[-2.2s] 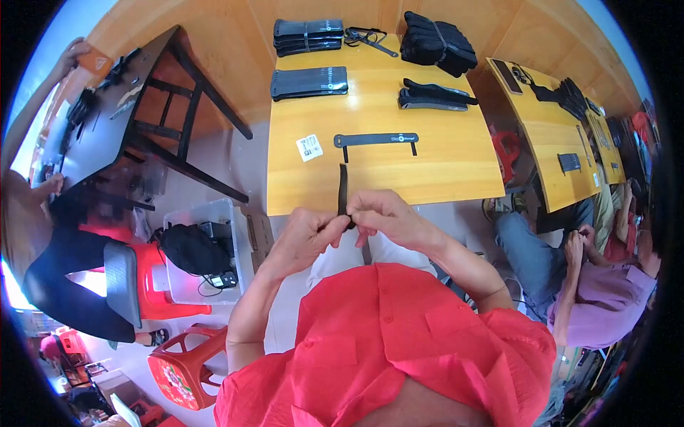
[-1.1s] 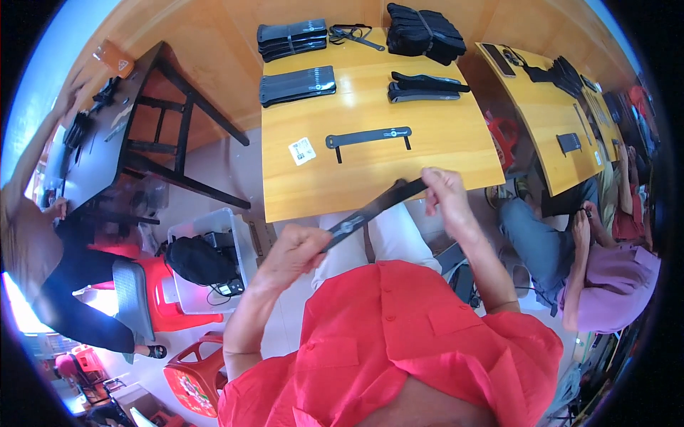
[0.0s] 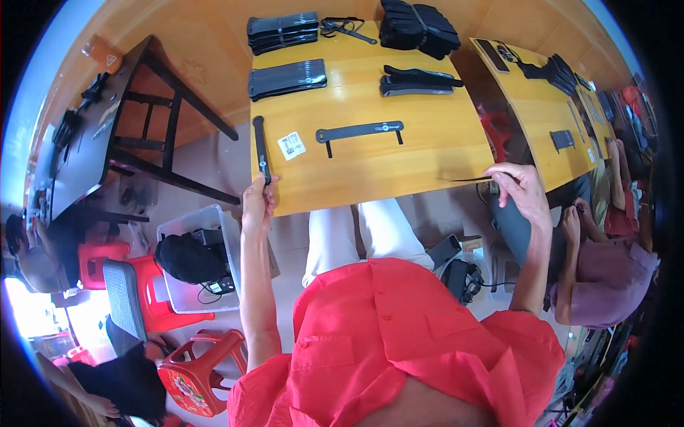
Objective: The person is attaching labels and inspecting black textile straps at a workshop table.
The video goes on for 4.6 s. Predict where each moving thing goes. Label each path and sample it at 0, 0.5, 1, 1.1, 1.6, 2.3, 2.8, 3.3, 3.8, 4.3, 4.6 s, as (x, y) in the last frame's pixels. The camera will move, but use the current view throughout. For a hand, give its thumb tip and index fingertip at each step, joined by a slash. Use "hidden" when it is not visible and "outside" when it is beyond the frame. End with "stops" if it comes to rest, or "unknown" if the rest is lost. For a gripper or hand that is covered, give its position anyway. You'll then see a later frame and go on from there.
black strap with white logo: (472, 179) (440, 203) (397, 188) (387, 182) (368, 161) (365, 139) stops
left hand: (259, 172)/(275, 181) (285, 173)/(272, 176) (360, 207)/(361, 210) (350, 202)/(353, 203) (326, 167)/(326, 170) (322, 145)/(320, 150) stops
right hand: (496, 175)/(489, 177) (474, 203)/(459, 200) (431, 176)/(427, 171) (431, 170)/(428, 167) (414, 152)/(415, 154) (406, 135)/(406, 136) stops

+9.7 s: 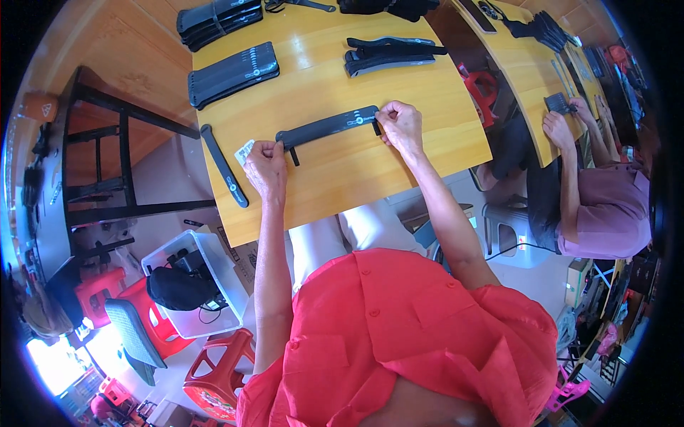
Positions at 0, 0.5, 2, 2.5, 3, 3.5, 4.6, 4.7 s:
left hand: (279, 143)/(276, 149) (275, 142)/(272, 150) (356, 166)/(329, 132) (362, 162)/(338, 127) (365, 159)/(336, 125) (351, 164)/(342, 126) (333, 165)/(303, 132) (332, 164)/(298, 132)
right hand: (379, 113)/(380, 117) (378, 112)/(378, 117) (378, 111)/(379, 116) (377, 111)/(380, 117) (384, 117)/(385, 114) (359, 150)/(360, 121) (351, 152)/(353, 119) (350, 152)/(353, 118)

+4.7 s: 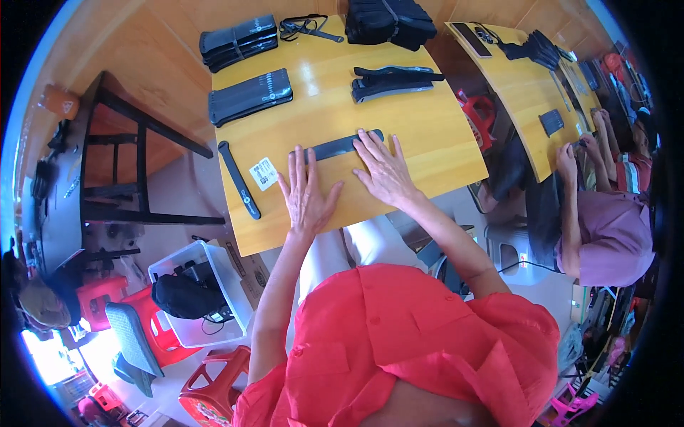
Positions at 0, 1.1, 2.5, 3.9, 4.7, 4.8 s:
black strap with white logo: (238, 180) (238, 180) (264, 202) (272, 216) (267, 213) (264, 212)
left hand: (339, 183)/(309, 152) (330, 184)/(304, 155) (275, 236)/(285, 228) (305, 233)/(310, 217) stops
right hand: (356, 172)/(359, 140) (363, 166)/(369, 136) (300, 225)/(289, 219) (339, 241)/(326, 237) stops

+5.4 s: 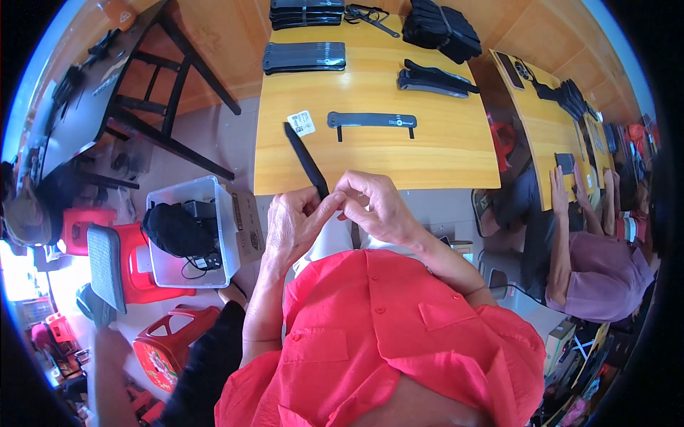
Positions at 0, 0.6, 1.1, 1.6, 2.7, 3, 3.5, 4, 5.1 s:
black strap with white logo: (307, 161) (333, 184) (343, 160) (360, 202) (281, 130) stops
black strap with white logo: hidden hidden hidden (446, 163) (463, 175) (430, 204) (390, 187) (376, 146) (373, 129)
left hand: (340, 196)/(315, 216) (330, 194)/(326, 225) (341, 179)/(341, 216) (306, 218)/(291, 252) (278, 165)/(293, 185) (372, 182)/(365, 154) (352, 197)/(352, 202) (330, 147)/(331, 149) (327, 129)/(326, 128)
right hand: (343, 199)/(340, 202) (350, 193)/(345, 200) (350, 190)/(361, 194) (487, 143)/(481, 149) (504, 178)/(501, 175) (443, 202)/(437, 196) (439, 180)/(434, 171) (424, 144)/(426, 146) (415, 130)/(416, 133)

